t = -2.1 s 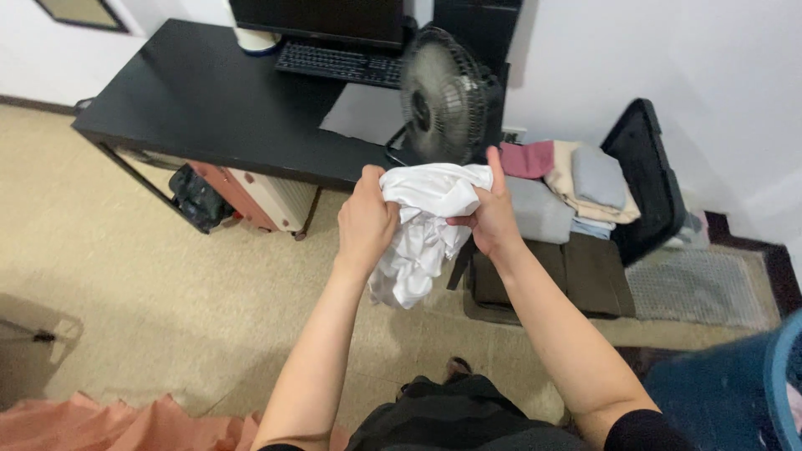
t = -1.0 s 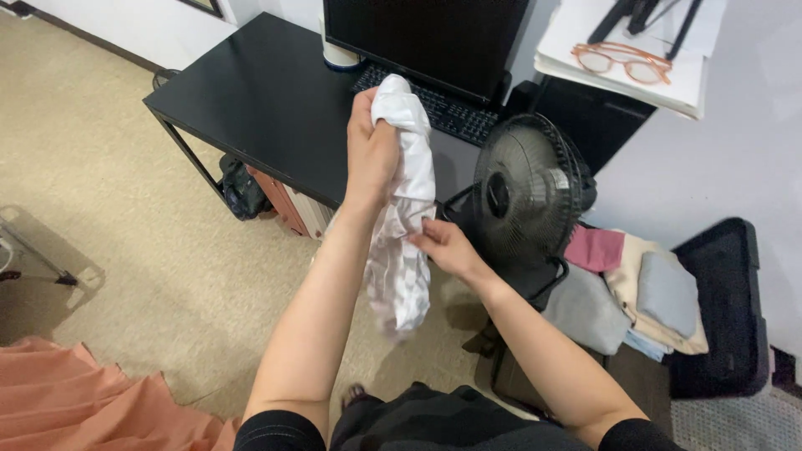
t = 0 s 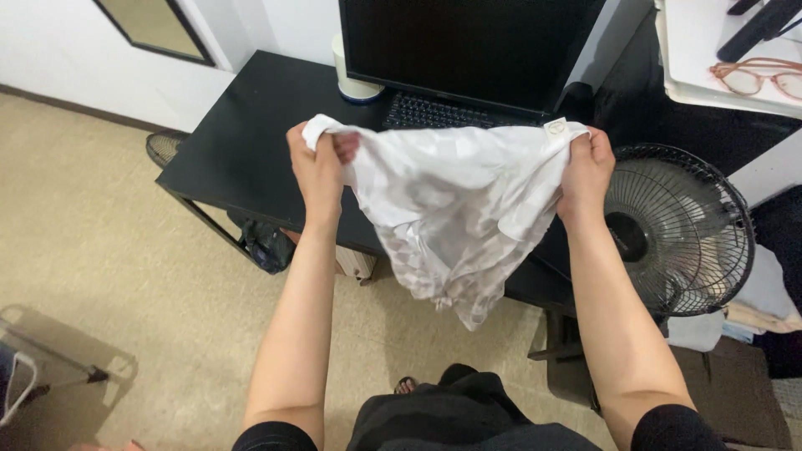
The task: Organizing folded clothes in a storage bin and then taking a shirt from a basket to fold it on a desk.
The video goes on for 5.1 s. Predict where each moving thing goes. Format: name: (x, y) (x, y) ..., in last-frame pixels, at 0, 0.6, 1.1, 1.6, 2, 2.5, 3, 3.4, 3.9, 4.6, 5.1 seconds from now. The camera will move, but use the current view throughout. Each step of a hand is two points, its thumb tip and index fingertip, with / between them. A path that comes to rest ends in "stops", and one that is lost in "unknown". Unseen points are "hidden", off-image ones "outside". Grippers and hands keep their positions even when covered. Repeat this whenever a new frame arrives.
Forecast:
white shirt with gray checkered pattern: (454, 200) (414, 195) (426, 214) (424, 179) (403, 165) (379, 162) (399, 162) (402, 159) (392, 122) (391, 163) (392, 161)
left hand: (326, 131)/(328, 127) (352, 120)/(307, 97) (442, 160)/(444, 151) (434, 140)/(433, 132) (418, 115)/(416, 108) (409, 121)/(416, 120) (425, 124)/(431, 123) (354, 99)/(361, 101) (232, 15)/(237, 14) (396, 135)/(395, 134) (416, 116)/(421, 122)
right hand: (581, 132)/(569, 130) (523, 109)/(516, 112) (457, 119)/(452, 121) (438, 141)/(436, 137) (408, 122)/(409, 109) (387, 135)/(379, 138) (418, 104)/(417, 110) (452, 111)/(450, 125) (482, 65)/(480, 76) (430, 106)/(428, 109) (414, 139)/(443, 110)

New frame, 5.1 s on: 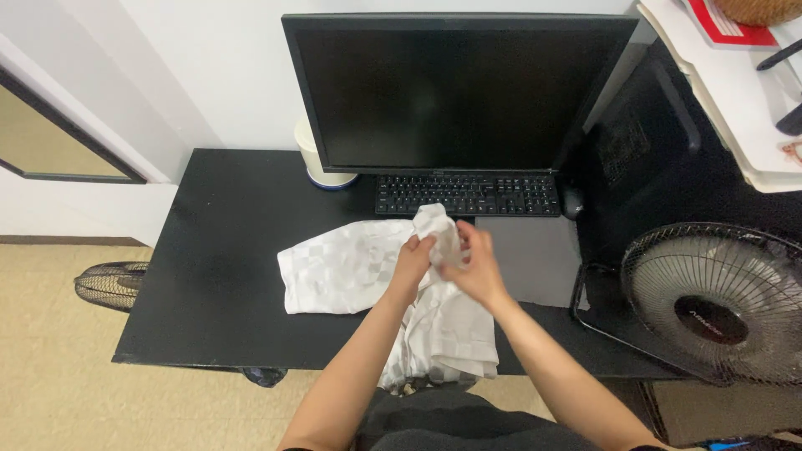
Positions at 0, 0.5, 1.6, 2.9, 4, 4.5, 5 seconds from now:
white shirt with gray checkered pattern: (420, 298) (426, 304) (405, 280) (430, 300) (408, 306) (388, 296) (398, 289)
left hand: (433, 237)/(438, 238) (445, 261)/(454, 258) (438, 248)/(448, 243) (450, 262)/(448, 259) (427, 255)/(429, 252) (441, 313)/(440, 302) (432, 282)/(436, 273)
right hand: (441, 269)/(462, 224) (463, 246)/(459, 235) (420, 285)/(412, 274) (493, 235)/(476, 228) (450, 283)/(447, 283) (386, 310)/(388, 291) (386, 326)/(389, 283)

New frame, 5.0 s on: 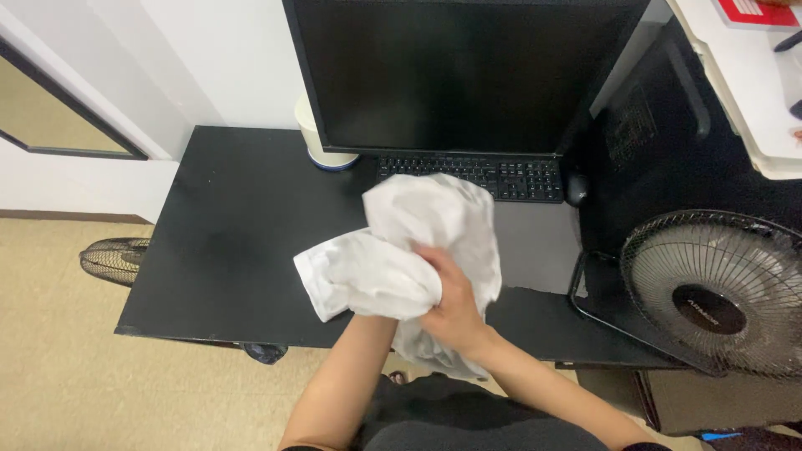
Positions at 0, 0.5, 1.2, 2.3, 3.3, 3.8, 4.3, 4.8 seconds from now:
white shirt with gray checkered pattern: (407, 266) (396, 289) (389, 296) (437, 269) (467, 257) (453, 263) (442, 267) (455, 246)
left hand: (440, 261)/(444, 252) (409, 253)/(413, 245) (395, 284)/(405, 280) (439, 180)/(452, 195) (449, 241)/(458, 219) (453, 246)/(448, 244) (482, 169)/(488, 169) (425, 277)/(410, 283)
right hand: (397, 299)/(400, 256) (423, 272)/(422, 243) (405, 311)/(381, 285) (502, 233)/(513, 232) (565, 192)/(548, 186) (598, 174)/(588, 170) (449, 246)/(455, 229) (523, 182)/(512, 184)

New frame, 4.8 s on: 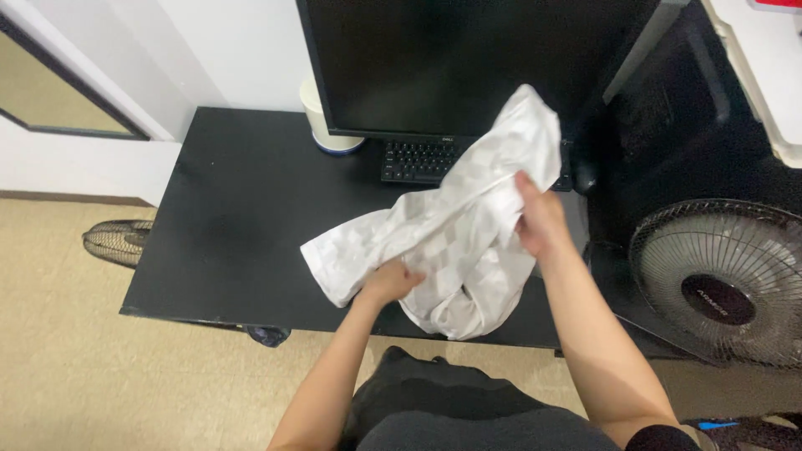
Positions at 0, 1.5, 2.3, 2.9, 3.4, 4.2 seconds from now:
white shirt with gray checkered pattern: (451, 238) (422, 217) (435, 227) (436, 216) (453, 227) (427, 253)
left hand: (422, 270)/(407, 276) (320, 176)/(344, 153) (448, 278)/(432, 269) (409, 215)/(406, 208) (378, 165)/(368, 152) (383, 233)/(391, 270)
right hand: (520, 173)/(509, 175) (507, 229)/(490, 237) (522, 247)/(540, 247) (558, 233)/(553, 225) (618, 188)/(598, 180) (493, 305)/(494, 305)

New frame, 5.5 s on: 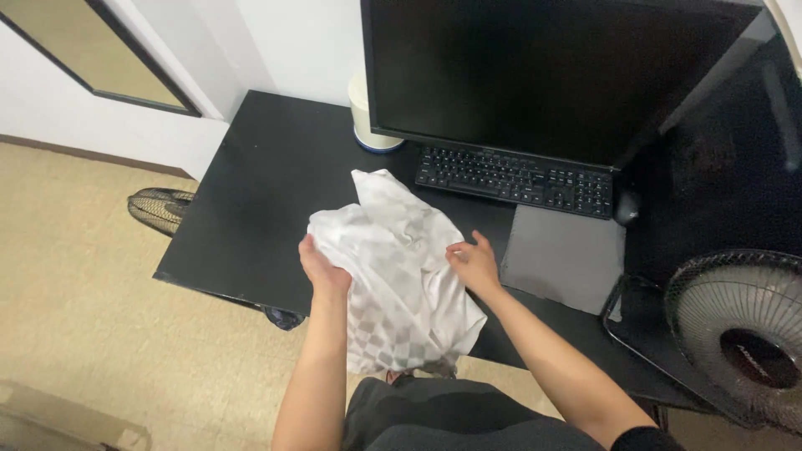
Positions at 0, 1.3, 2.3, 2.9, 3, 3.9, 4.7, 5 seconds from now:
white shirt with gray checkered pattern: (395, 278) (434, 277) (440, 285) (444, 272) (446, 272) (443, 276) stops
left hand: (309, 233)/(328, 215) (361, 228)/(346, 209) (409, 255)/(407, 250) (406, 187)/(410, 186) (405, 187)/(410, 184) (403, 216)/(403, 209) (404, 224)/(404, 211) (372, 246)/(371, 218)
right hand: (449, 255)/(451, 248) (481, 263)/(479, 258) (492, 265)/(495, 259) (537, 219)/(537, 207) (542, 215)/(537, 205) (541, 212)/(530, 201) (508, 229)/(504, 213) (529, 243)/(522, 227)

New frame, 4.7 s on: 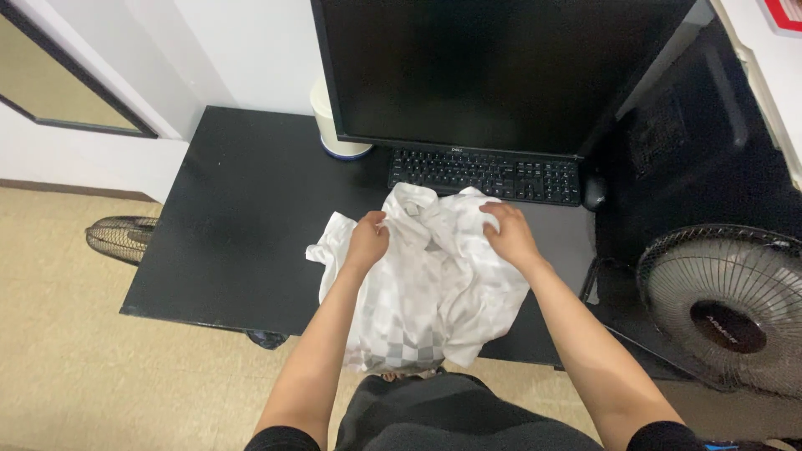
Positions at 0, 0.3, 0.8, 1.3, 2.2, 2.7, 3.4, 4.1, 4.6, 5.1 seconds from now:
white shirt with gray checkered pattern: (426, 278) (424, 278) (426, 278) (426, 276) (427, 284) (431, 286) (457, 282) (449, 293) (446, 325) (436, 328)
left hand: (385, 228)/(384, 214) (355, 253)/(352, 225) (346, 270)/(336, 251) (302, 277)/(285, 271) (378, 257)/(372, 225) (391, 249)/(384, 246) (443, 233)/(443, 225) (451, 340)/(454, 269) (445, 443)/(469, 378) (412, 378)/(406, 335)
right hand: (488, 223)/(483, 207) (510, 235)/(502, 219) (493, 246)/(502, 240) (584, 234)/(584, 227) (476, 252)/(488, 219) (480, 238)/(483, 229) (481, 227)/(482, 226) (475, 260)/(477, 246) (469, 270)/(474, 260) (489, 265)/(497, 254)

